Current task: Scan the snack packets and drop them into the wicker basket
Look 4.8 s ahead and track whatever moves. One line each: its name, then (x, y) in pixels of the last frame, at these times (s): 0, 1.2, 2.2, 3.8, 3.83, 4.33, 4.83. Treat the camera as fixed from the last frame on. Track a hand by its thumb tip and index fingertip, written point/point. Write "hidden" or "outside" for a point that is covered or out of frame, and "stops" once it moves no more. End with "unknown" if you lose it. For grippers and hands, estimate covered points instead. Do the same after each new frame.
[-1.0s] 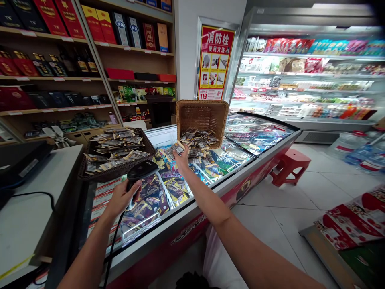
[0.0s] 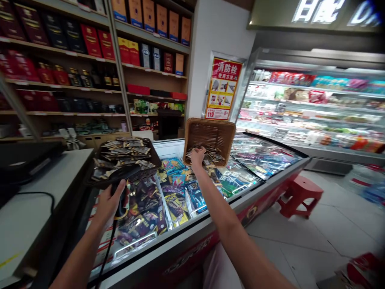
black handheld barcode scanner: (121, 188) (136, 190) (135, 189) (91, 183) (93, 182) (129, 191) (137, 190)
small snack packet: hidden hidden hidden (139, 154) (142, 154) (184, 163) (184, 166)
left hand: (126, 180)/(124, 192) (144, 192)/(137, 201) (144, 190)/(138, 199) (95, 177)/(99, 187) (98, 177)/(101, 186) (139, 188)/(132, 196) (145, 193)/(138, 202)
right hand: (191, 147)/(196, 142) (188, 160)/(186, 163) (187, 162)/(186, 165) (135, 158)/(142, 159) (140, 156)/(146, 158) (179, 162)/(184, 162) (179, 164)/(181, 167)

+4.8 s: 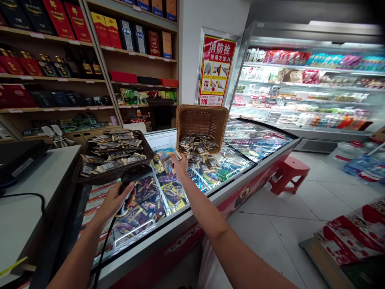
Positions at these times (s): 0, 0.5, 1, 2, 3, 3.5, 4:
black handheld barcode scanner: (129, 183) (129, 183) (118, 185) (95, 178) (129, 186) (121, 186) (110, 183)
small snack packet: (177, 156) (176, 157) (217, 152) hidden hidden hidden hidden
small snack packet: hidden hidden hidden (131, 144) (178, 157) (186, 152) (190, 133)
left hand: (138, 186)/(132, 194) (137, 187)/(132, 194) (126, 179)/(121, 185) (101, 174)/(104, 182) (136, 186)/(133, 196) (125, 181)/(123, 188) (111, 177)/(110, 183)
right hand: (171, 154)/(174, 157) (173, 154)/(177, 156) (212, 151)/(216, 150) (134, 145)/(136, 148) (182, 152)/(179, 156) (187, 152)/(186, 151) (187, 134)/(188, 131)

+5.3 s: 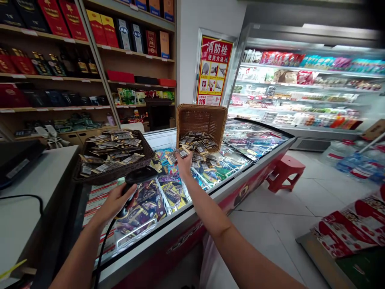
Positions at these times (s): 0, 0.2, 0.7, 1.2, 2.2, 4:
black handheld barcode scanner: (133, 185) (129, 184) (129, 183) (124, 185) (70, 179) (125, 186)
left hand: (140, 186)/(134, 195) (136, 184)/(133, 195) (136, 183)/(131, 196) (128, 180)/(124, 187) (73, 175)/(82, 184) (132, 180)/(127, 195)
right hand: (176, 152)/(183, 151) (173, 154)/(180, 152) (173, 155)/(180, 151) (193, 148)/(197, 149) unknown

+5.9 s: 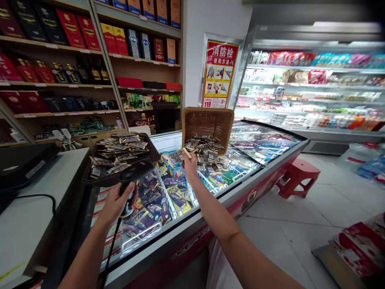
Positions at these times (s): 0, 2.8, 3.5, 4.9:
black handheld barcode scanner: (129, 184) (64, 182) (134, 183) (133, 184)
small snack packet: hidden (130, 152) (181, 151) (234, 150)
left hand: (137, 183)/(133, 194) (71, 177)/(78, 186) (140, 182)/(137, 192) (138, 180)/(132, 188)
right hand: (183, 152)/(185, 158) (129, 155)/(132, 151) (176, 154)/(176, 149) (230, 150)/(233, 150)

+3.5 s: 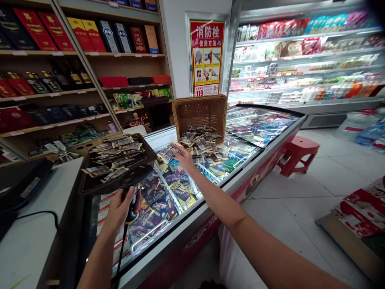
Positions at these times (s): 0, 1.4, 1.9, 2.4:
black handheld barcode scanner: (131, 188) (131, 189) (60, 199) (60, 198)
small snack packet: (176, 148) (232, 138) hidden hidden
left hand: (137, 187)/(137, 196) (135, 185)/(131, 193) (61, 192)/(72, 200) (60, 195)/(75, 201)
right hand: (172, 151)/(171, 146) (227, 139)/(230, 138) (172, 149)/(170, 146) unknown

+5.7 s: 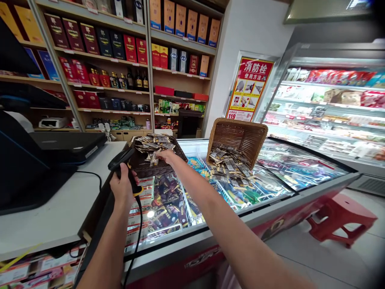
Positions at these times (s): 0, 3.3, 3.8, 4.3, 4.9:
black handheld barcode scanner: (123, 164) hidden (139, 166) (150, 168) (168, 182)
small snack packet: hidden (160, 140) (172, 140) (178, 165) (196, 163)
right hand: (154, 148)/(160, 149) (160, 140)/(168, 138) (172, 141)/(175, 142) (178, 167)/(182, 164) (194, 157)/(197, 160)

